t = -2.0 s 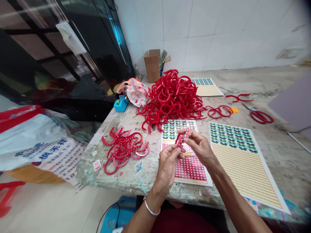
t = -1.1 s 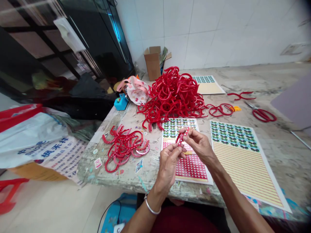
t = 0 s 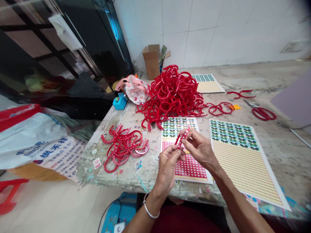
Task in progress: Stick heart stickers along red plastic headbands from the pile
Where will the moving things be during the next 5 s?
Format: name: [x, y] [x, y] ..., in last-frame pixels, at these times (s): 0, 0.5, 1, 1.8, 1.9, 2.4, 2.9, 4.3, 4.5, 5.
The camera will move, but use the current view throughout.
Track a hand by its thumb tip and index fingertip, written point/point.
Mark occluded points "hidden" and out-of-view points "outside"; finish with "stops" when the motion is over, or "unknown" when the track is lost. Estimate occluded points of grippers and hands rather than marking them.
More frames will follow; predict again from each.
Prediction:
red plastic headband: [178, 138] [178, 139] [177, 139] [178, 144] [178, 144] [179, 149] [179, 146] [179, 152] [179, 154] [184, 154]
strip of heart stickers: [186, 134] [184, 137] [194, 127] [193, 132] [192, 133] [191, 133] [202, 141] [187, 143] [188, 146] [188, 147]
left hand: [182, 150]/[183, 151] [181, 149]/[182, 153] [179, 149]/[182, 154] [180, 155]/[183, 158] [181, 155]/[185, 156] [179, 157]/[182, 166] [181, 156]/[184, 160] [181, 165]/[182, 175] [182, 169]/[181, 179] [183, 170]/[189, 174]
right hand: [183, 141]/[186, 143] [182, 143]/[184, 145] [184, 140]/[182, 137] [184, 144]/[186, 145] [183, 146]/[185, 148] [184, 146]/[183, 148] [187, 152]/[186, 152] [180, 157]/[178, 145] [182, 154]/[178, 149] [181, 161]/[178, 145]

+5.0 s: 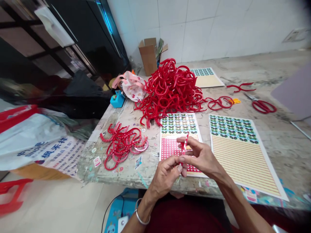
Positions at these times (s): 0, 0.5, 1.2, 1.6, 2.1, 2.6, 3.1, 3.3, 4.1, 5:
red plastic headband: [182, 150] [184, 151] [178, 154] [177, 152] [181, 152] [183, 156] [183, 155] [183, 153] [183, 152] [180, 151]
strip of heart stickers: [186, 143] [186, 149] [183, 150] [184, 149] [181, 152] [185, 154] [184, 155] [184, 154] hidden hidden
left hand: [182, 166]/[187, 170] [181, 166]/[186, 167] [175, 161]/[180, 170] [176, 163]/[179, 171] [176, 159]/[185, 164] [182, 169]/[190, 165] [182, 167]/[188, 170] [182, 167]/[186, 165] [182, 164]/[185, 161] [180, 164]/[183, 164]
right hand: [179, 157]/[176, 141] [178, 159]/[178, 142] [178, 153]/[178, 138] [180, 151]/[180, 138] [187, 145]/[182, 141] [189, 146]/[184, 145] [190, 147]/[188, 149] [190, 146]/[188, 147] [193, 147]/[191, 147] [188, 141]/[186, 136]

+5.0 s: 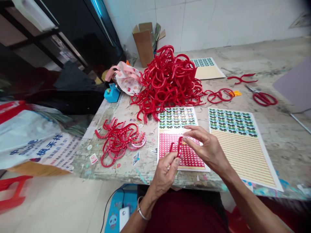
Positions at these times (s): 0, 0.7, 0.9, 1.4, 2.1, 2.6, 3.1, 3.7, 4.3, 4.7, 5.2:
red plastic headband: [179, 148] [179, 152] [180, 153] [176, 149] [149, 135] [130, 136] hidden hidden hidden hidden hidden
red plastic headband: hidden hidden hidden hidden hidden hidden hidden [179, 103] [180, 118] [146, 125] [151, 133]
strip of heart stickers: hidden [181, 155] [181, 155] [176, 149] [149, 135] hidden hidden hidden hidden hidden hidden
left hand: [179, 161]/[182, 160] [180, 165]/[182, 173] [180, 166]/[182, 175] [174, 162]/[180, 165] [150, 144]/[155, 143] [145, 139]/[148, 137] [152, 127]/[151, 123] [164, 128]/[168, 128] [176, 136]/[177, 134] [148, 141]/[145, 140] [153, 147]/[152, 147]
right hand: [187, 137]/[185, 133] [181, 149]/[179, 155] [181, 149]/[179, 157] [181, 135]/[174, 149] [167, 126]/[164, 130] [166, 111]/[166, 114] unknown

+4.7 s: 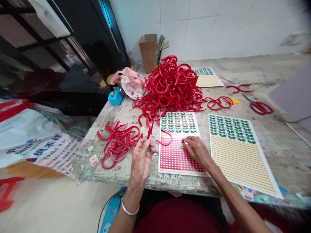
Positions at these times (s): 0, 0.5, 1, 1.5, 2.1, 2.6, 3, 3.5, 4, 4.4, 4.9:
red plastic headband: [151, 127] [154, 136] [159, 133] [161, 128] [160, 127] [160, 126] [161, 126] [162, 126] [172, 117] [170, 118] [176, 122]
red plastic headband: [170, 138] [170, 138] [186, 121] [177, 120] [174, 117] stops
small yellow-handled tool: [183, 147] [184, 141] hidden hidden hidden hidden hidden hidden [180, 127] [194, 137] [186, 150]
strip of heart stickers: hidden hidden hidden hidden hidden hidden hidden [194, 99] [176, 127] [176, 132] [180, 140]
left hand: [152, 142]/[149, 142] [155, 149]/[154, 150] [159, 146]/[158, 146] [160, 139]/[160, 140] [160, 137]/[160, 137] [161, 136]/[160, 137] [161, 137]/[161, 137] [161, 137]/[162, 137] [171, 127]/[171, 128] [169, 130]/[169, 131] [174, 136]/[175, 136]
right hand: [185, 144]/[182, 141] [183, 142]/[185, 142] [186, 119]/[191, 118] [187, 129]/[184, 123] [167, 134]/[166, 135] [167, 135]/[166, 136] [164, 136]/[166, 137] [205, 96]/[206, 98] [181, 129]/[183, 129] [183, 140]/[188, 140] [191, 134]/[189, 134]

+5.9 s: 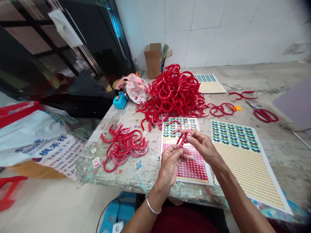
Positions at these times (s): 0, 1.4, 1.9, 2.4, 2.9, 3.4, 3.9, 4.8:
red plastic headband: [182, 138] [182, 141] [182, 141] [178, 141] [176, 141] [178, 142] [175, 145] [180, 153]
strip of heart stickers: [189, 134] [188, 134] [188, 134] [187, 134] [182, 136] [181, 141] [178, 148] [183, 157]
left hand: [184, 148]/[182, 148] [183, 150]/[182, 150] [182, 148]/[182, 150] [179, 146]/[180, 152] [177, 148]/[178, 152] [179, 152]/[179, 157] [179, 157]/[180, 160] [182, 169]/[185, 171]
right hand: [189, 137]/[185, 137] [186, 139]/[186, 139] [185, 139]/[185, 140] [182, 139]/[184, 141] [181, 140]/[183, 134] [179, 146]/[178, 152] [180, 148]/[180, 155] [184, 144]/[179, 147]

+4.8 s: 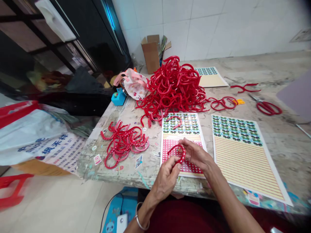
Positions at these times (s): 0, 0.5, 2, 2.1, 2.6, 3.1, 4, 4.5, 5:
red plastic headband: [180, 149] [188, 155] [179, 147] [179, 147] [178, 150] [178, 151] [178, 152] [181, 150] [186, 153]
strip of heart stickers: [184, 153] [192, 159] [190, 141] [191, 140] [188, 139] [186, 143] [180, 155] [182, 153] [189, 153]
left hand: [182, 165]/[185, 167] [182, 177]/[192, 174] [179, 162]/[181, 167] [179, 161]/[181, 165] [178, 161]/[179, 167] [178, 164]/[179, 172] [175, 170]/[174, 180] [183, 161]/[185, 168] [187, 173]/[192, 177]

